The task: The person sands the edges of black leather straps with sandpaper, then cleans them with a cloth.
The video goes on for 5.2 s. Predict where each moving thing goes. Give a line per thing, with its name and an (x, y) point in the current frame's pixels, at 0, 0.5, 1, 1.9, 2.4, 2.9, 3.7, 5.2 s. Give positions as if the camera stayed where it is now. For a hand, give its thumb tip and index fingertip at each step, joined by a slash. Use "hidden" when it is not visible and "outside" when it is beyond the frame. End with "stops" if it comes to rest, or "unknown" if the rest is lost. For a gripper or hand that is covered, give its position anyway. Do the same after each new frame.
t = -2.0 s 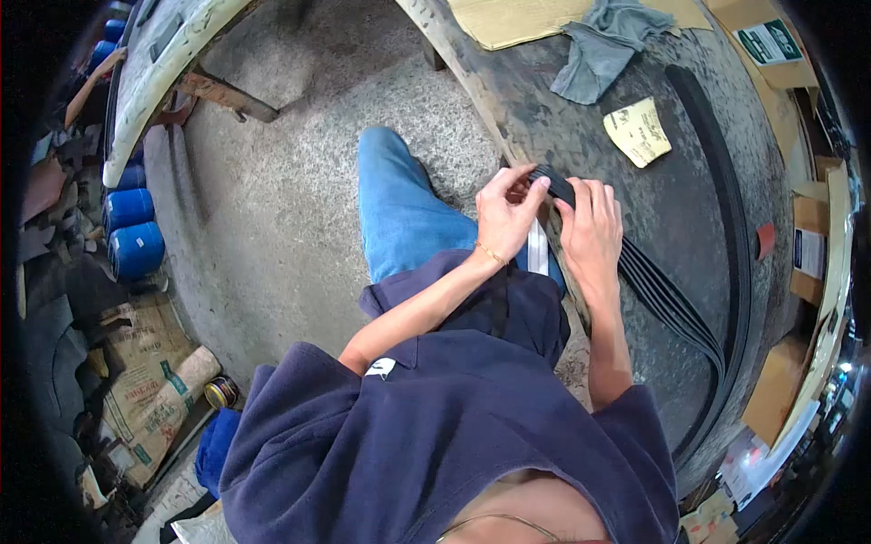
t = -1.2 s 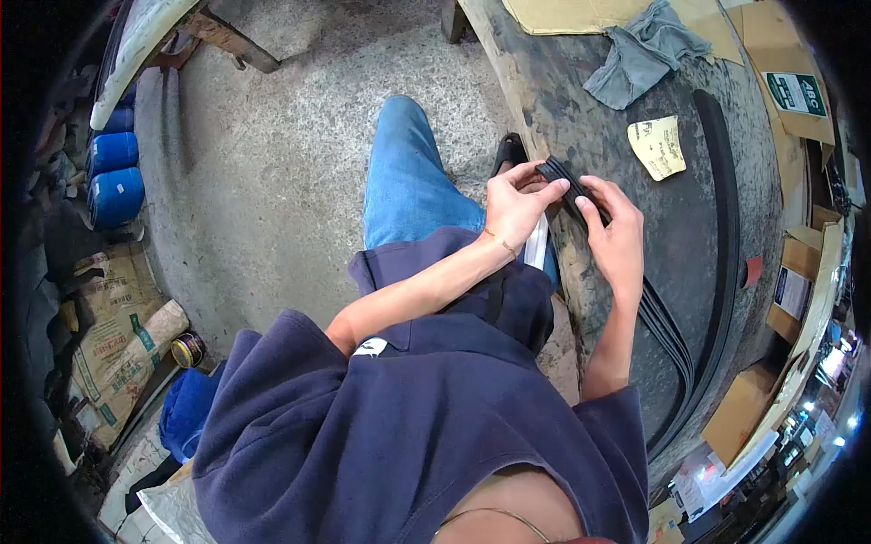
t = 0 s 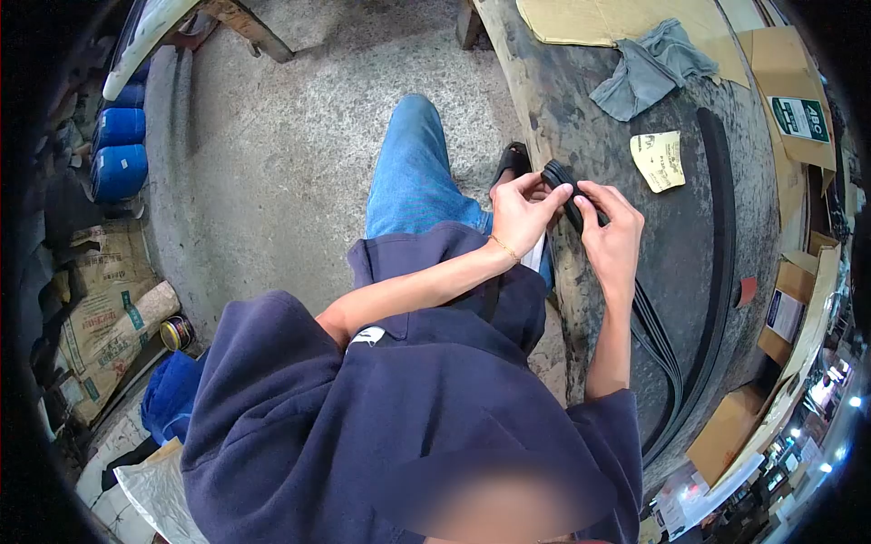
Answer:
bundle of black leather straps: (652, 329) (652, 329) (645, 317) (668, 290) (671, 294) (674, 308) (668, 297) (634, 242)
red sandpaper with yellow backing: (657, 160) (657, 160) (657, 160) (657, 160) (657, 160) (667, 170) (561, 107) (519, 135)
left hand: (567, 186)/(560, 186) (564, 181)/(556, 182) (550, 191)/(558, 139) (551, 187)/(569, 158) (546, 205)/(565, 161) (657, 193)/(685, 155) (548, 140)/(579, 110) (509, 166)/(517, 138)
right hand: (582, 198)/(585, 181) (580, 200)/(584, 184) (565, 206)/(576, 183) (583, 193)/(594, 172) (581, 193)/(594, 172) (583, 196)/(593, 178) (583, 192)/(593, 174) (565, 173)/(571, 150)

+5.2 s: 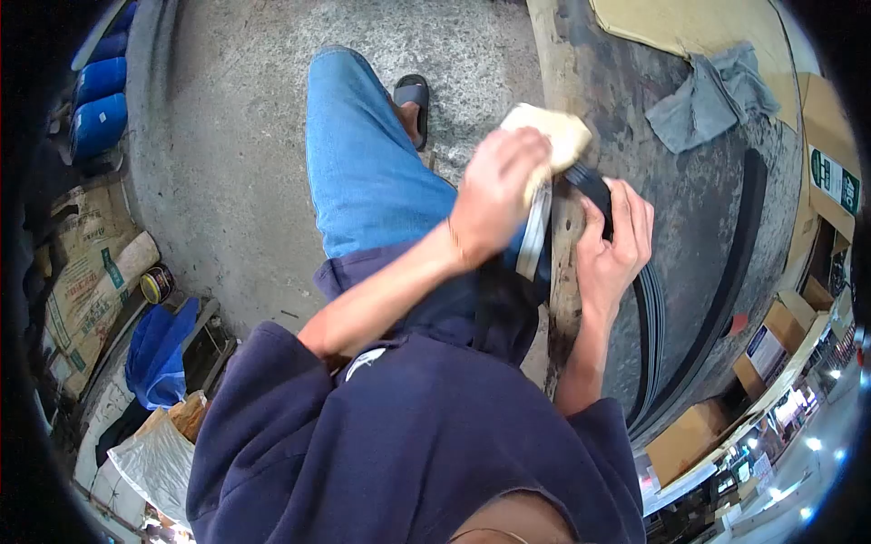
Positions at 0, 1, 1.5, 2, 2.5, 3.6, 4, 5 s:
bundle of black leather straps: (651, 310) (649, 325) (649, 321) (649, 323) (652, 329) (649, 324) (649, 308) (653, 312)
red sandpaper with yellow backing: (548, 141) (587, 176) (583, 162) (592, 159) (512, 112) (561, 160) (544, 140) (590, 155)
left hand: (528, 179)/(547, 149) (572, 199)/(586, 175) (568, 200)/(593, 180) (566, 201)/(595, 169) (492, 157)/(513, 102) (555, 198)/(582, 158) (538, 186)/(564, 159) (561, 182)/(589, 155)
right hand: (595, 202)/(610, 180) (593, 200)/(611, 179) (598, 205)/(614, 181) (591, 202)/(611, 177) (595, 185)/(618, 166) (590, 193)/(611, 172) stops

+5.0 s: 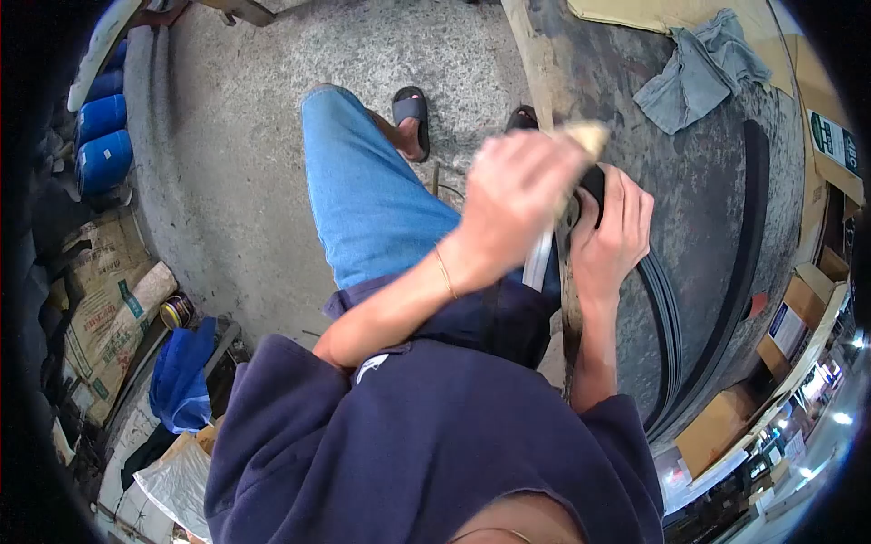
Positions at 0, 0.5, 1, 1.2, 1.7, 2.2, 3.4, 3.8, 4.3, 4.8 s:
bundle of black leather straps: (663, 302) (665, 312) (670, 318) (664, 318) (668, 322) (670, 324) (671, 322) (672, 314) (670, 304) (669, 300)
red sandpaper with yellow backing: (580, 147) (568, 140) (554, 142) (556, 132) (549, 147) (549, 139) (562, 160) (563, 158) (522, 130) (573, 148)
left hand: (554, 178)/(577, 147) (560, 184)/(583, 158) (541, 198)/(577, 160) (543, 195)/(577, 151) (530, 194)/(572, 163) (542, 185)/(573, 162) (528, 149)/(561, 143) (531, 152)/(563, 143) (493, 143)/(513, 127) (545, 138)/(569, 134)

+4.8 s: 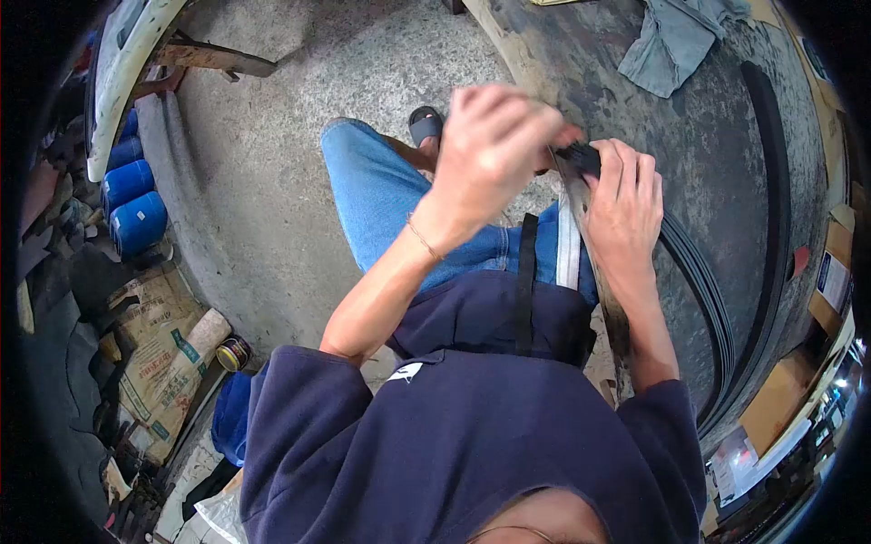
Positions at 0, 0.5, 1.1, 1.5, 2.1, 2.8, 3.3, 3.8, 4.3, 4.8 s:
red sandpaper with yellow backing: (563, 136) (570, 149) (538, 126) (547, 139) (532, 138) (554, 146) (562, 140) (576, 133) (555, 119) (540, 119)
left hand: (535, 133)/(554, 123) (532, 152)/(565, 136) (506, 137)/(531, 124) (538, 152)/(538, 131) (534, 139)/(538, 123) (550, 151)/(553, 131) (527, 144)/(552, 130) (551, 133)/(575, 113) (515, 132)/(533, 91) (514, 158)/(529, 116)

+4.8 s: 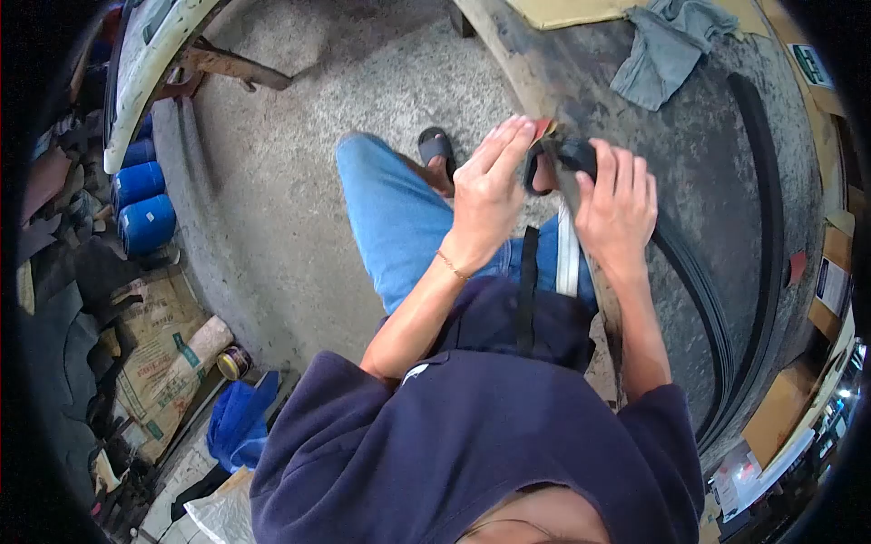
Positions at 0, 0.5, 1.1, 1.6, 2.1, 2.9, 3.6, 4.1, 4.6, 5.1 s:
red sandpaper with yellow backing: (540, 131) (540, 131) (539, 136) (553, 137) (538, 140) (528, 194) (548, 243) (546, 231) (463, 171) (480, 160)
left hand: (517, 166)/(530, 127) (546, 168)/(552, 122) (535, 182)/(544, 133) (545, 185)/(560, 134) (517, 183)/(542, 138) (509, 158)/(530, 136) (556, 202)/(558, 141) (549, 193)/(552, 131) (415, 129)/(451, 147) (476, 145)/(465, 143)

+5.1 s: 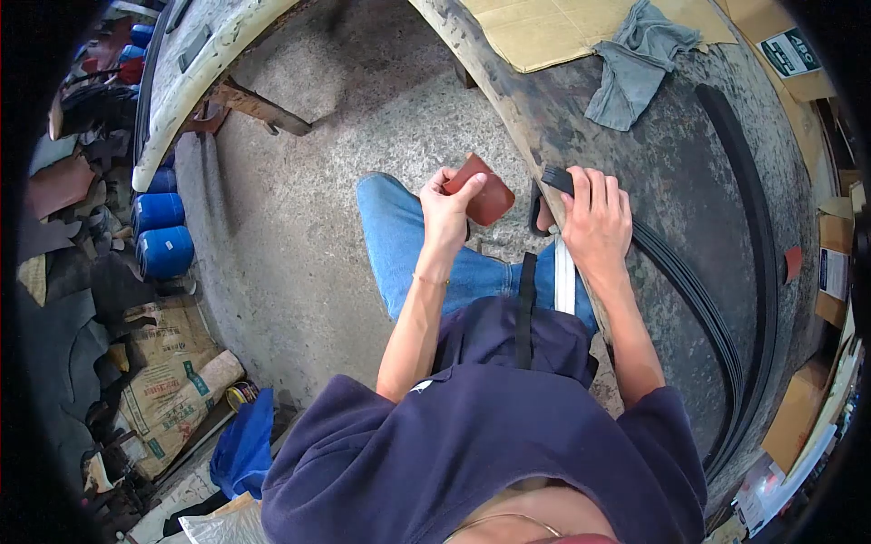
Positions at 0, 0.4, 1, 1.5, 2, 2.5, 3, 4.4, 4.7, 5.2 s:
red sandpaper with yellow backing: (480, 190) (538, 172) (535, 168) (544, 161) (554, 158) (560, 165) (513, 148) (557, 158) (566, 188) (565, 198)
left hand: (476, 177)/(467, 176) (530, 204)/(556, 180) (527, 198)/(554, 179) (527, 194)/(551, 156) (536, 211)/(567, 169) (538, 209)/(565, 169) (496, 201)/(506, 156) (530, 196)/(546, 147) (523, 203)/(554, 169) (532, 211)/(547, 171)
right hand: (565, 196)/(574, 170) (570, 198)/(574, 169) (569, 203)/(575, 174) (567, 197)/(576, 168) (575, 199)/(580, 179) (578, 194)/(615, 154) (568, 197)/(606, 153) (576, 198)/(583, 161) stops

